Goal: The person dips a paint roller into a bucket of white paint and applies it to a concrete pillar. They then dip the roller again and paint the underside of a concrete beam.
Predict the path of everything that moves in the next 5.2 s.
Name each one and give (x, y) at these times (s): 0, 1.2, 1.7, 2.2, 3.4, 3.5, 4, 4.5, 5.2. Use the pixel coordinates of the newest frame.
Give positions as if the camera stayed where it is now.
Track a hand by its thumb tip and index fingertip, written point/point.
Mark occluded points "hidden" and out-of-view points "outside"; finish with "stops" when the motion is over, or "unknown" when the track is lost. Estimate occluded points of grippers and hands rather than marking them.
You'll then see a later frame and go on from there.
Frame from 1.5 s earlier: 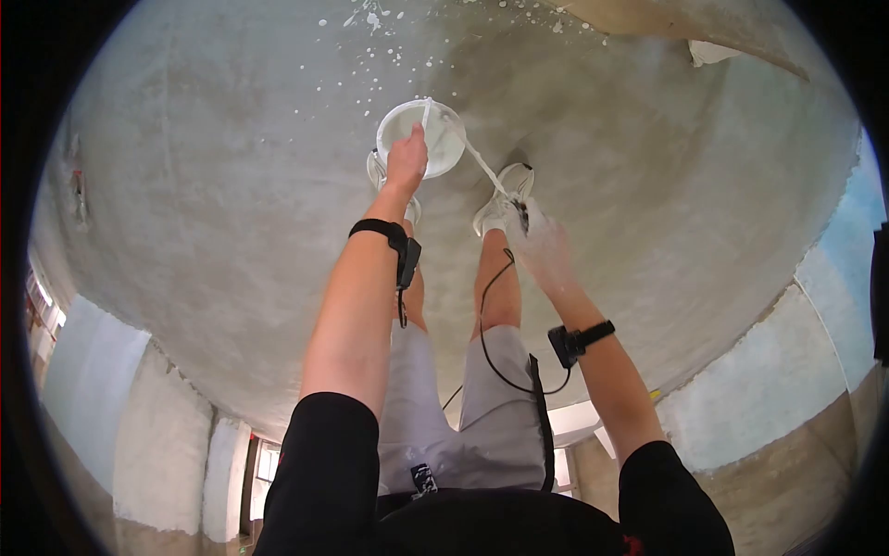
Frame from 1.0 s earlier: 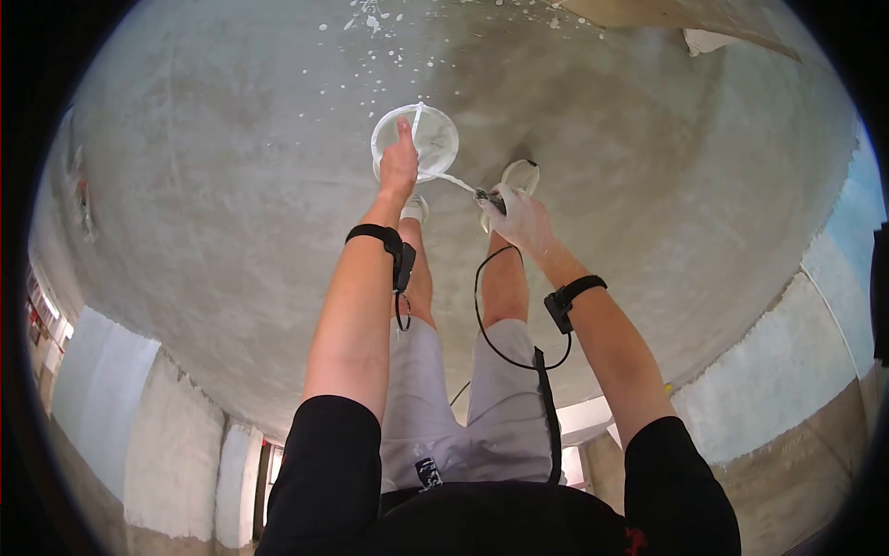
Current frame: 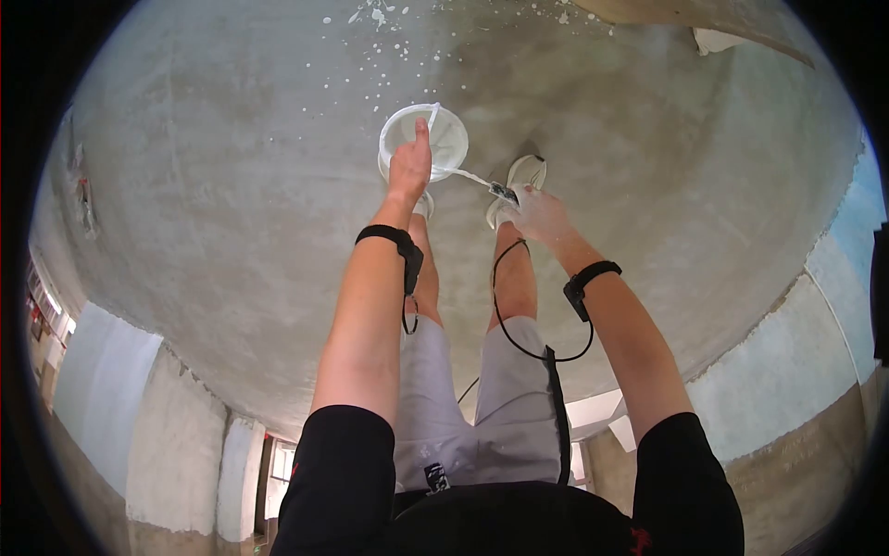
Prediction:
white paint bucket: (425, 143) (426, 149) (423, 143) (420, 140) (442, 132) (444, 132) (445, 127) (425, 130) (369, 132)
small paint roller with dark handle: (472, 177) (473, 169) (468, 175) (466, 177) (495, 181) (500, 174) (512, 164) (502, 151) (459, 139)
left hand: (419, 121)/(428, 162) (407, 127)/(430, 164) (403, 126)/(428, 160) (398, 122)/(419, 151) (422, 109)/(436, 146) (421, 108)/(435, 144) (419, 103)/(438, 137) (396, 106)/(415, 139) (344, 109)/(369, 140)
right hand: (511, 207)/(519, 196) (501, 194)/(502, 181) (503, 201)/(508, 186) (495, 207)/(509, 201) (537, 211)/(542, 213) (539, 207)/(537, 209) (554, 205)/(541, 218) (545, 191)/(530, 209) (510, 169)/(496, 192)

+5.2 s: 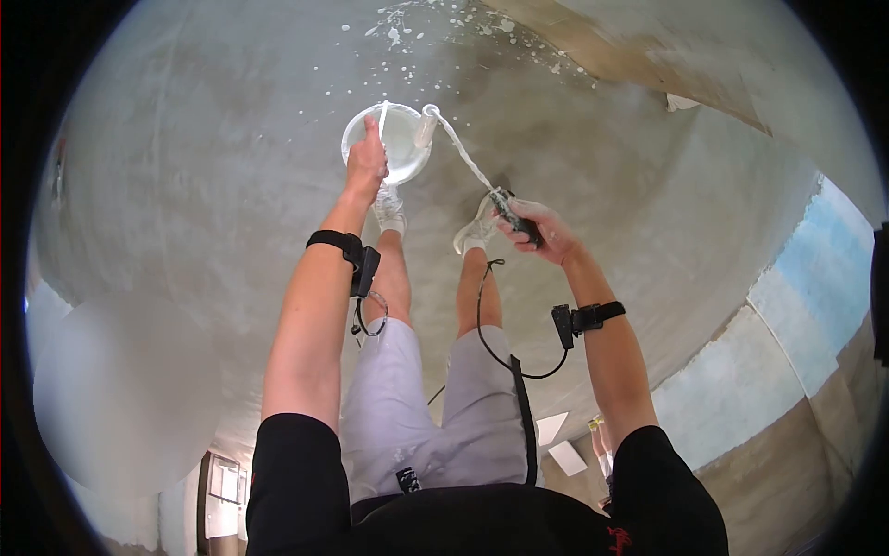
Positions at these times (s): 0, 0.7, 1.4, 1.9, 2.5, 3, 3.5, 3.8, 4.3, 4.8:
white paint bucket: (386, 143) (372, 129) (358, 129) (367, 131) (360, 137) (357, 140) (359, 139) (366, 137) stops
small paint roller with dark handle: (472, 164) (522, 112) (598, 79) (596, 58) (582, 28) (561, 36) (547, 41) (543, 42) (636, 63) (620, 20)
left hand: (368, 116)/(383, 151) (346, 109)/(364, 139) (328, 111)/(344, 143) (334, 114)/(349, 147) (328, 120)/(340, 155) (322, 123)/(334, 159) (325, 124)/(339, 156) (334, 125)/(346, 158) (347, 121)/(357, 155) (365, 132)/(360, 166)
right hand: (513, 196)/(496, 214) (539, 146)/(525, 178) (595, 123)/(572, 143) (583, 98)/(578, 112) (564, 50)/(541, 65) (554, 52)/(537, 69) (545, 55)/(534, 68) (541, 54)/(529, 69) (634, 88)/(614, 107) (617, 57)/(593, 81)

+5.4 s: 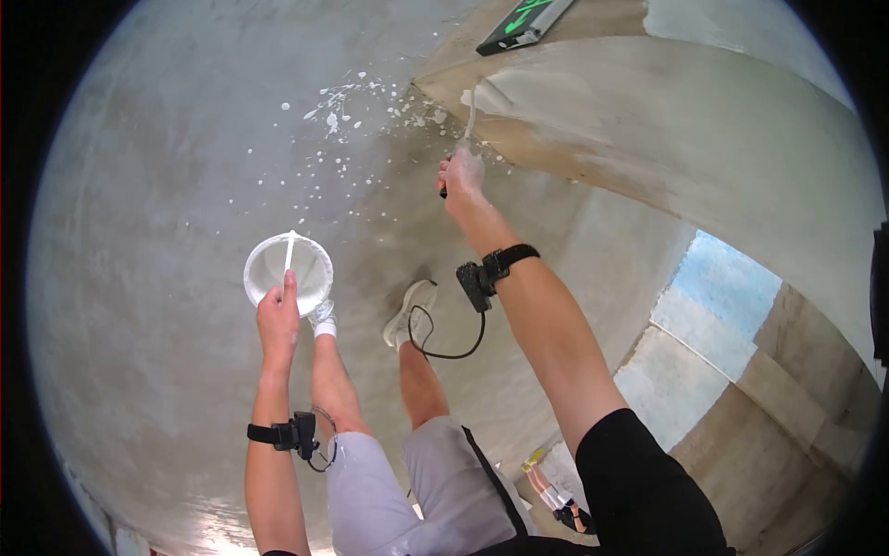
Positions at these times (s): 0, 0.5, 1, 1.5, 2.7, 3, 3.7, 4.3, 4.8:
white paint bucket: (289, 275) (270, 271) (284, 260) (314, 256) (277, 282) (278, 278) (276, 274) (299, 283) (320, 312)
small paint roller with dark handle: (469, 126) (447, 153) (432, 134) (452, 133) (572, 168) (475, 130) (416, 120) (479, 131) (641, 262)
left hand: (289, 271)/(286, 312) (279, 274)/(269, 310) (288, 268)/(278, 302) (322, 261)/(307, 296) (289, 284)/(279, 318) (292, 279)/(283, 314) (290, 274)/(281, 309) (312, 284)/(297, 318) (341, 317)/(320, 342)
right hand: (464, 140)/(450, 156) (445, 165)/(433, 181) (432, 142)/(422, 157) (451, 151)/(439, 168) (576, 206)/(551, 225) (479, 151)/(461, 173) (418, 133)/(406, 150) (479, 155)/(462, 174) (628, 293)/(599, 309)

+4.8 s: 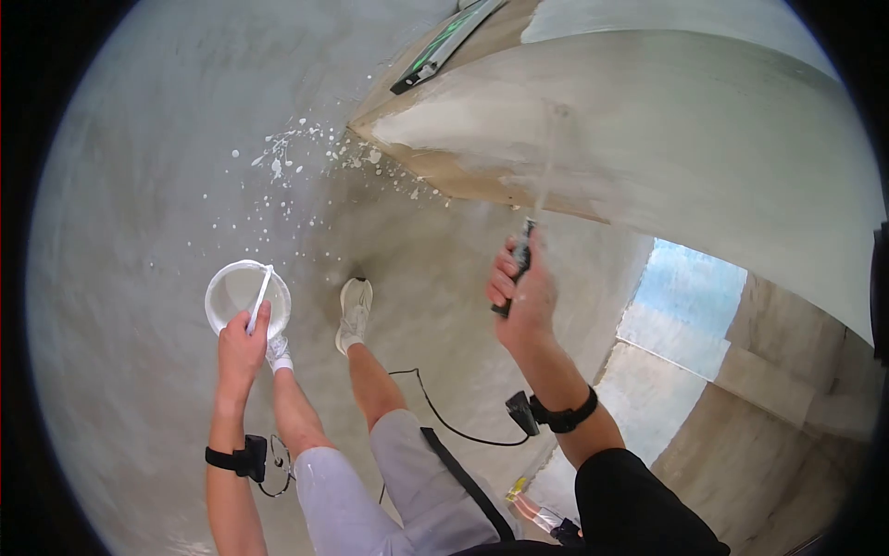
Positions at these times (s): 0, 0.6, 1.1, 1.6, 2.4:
white paint bucket: (249, 302) (237, 308) (219, 299) (212, 305) (203, 291)
small paint roller with dark handle: (542, 188) (508, 175) (380, 147) (338, 161) (351, 132)
left hand: (266, 305)/(249, 337) (253, 309)/(242, 341) (227, 306)/(222, 335) (218, 315)/(215, 341) (212, 299)/(208, 328)
right hand: (541, 226)/(513, 250) (507, 210)/(478, 234) (380, 167)/(366, 190) (338, 167)/(332, 183) (359, 147)/(347, 171)

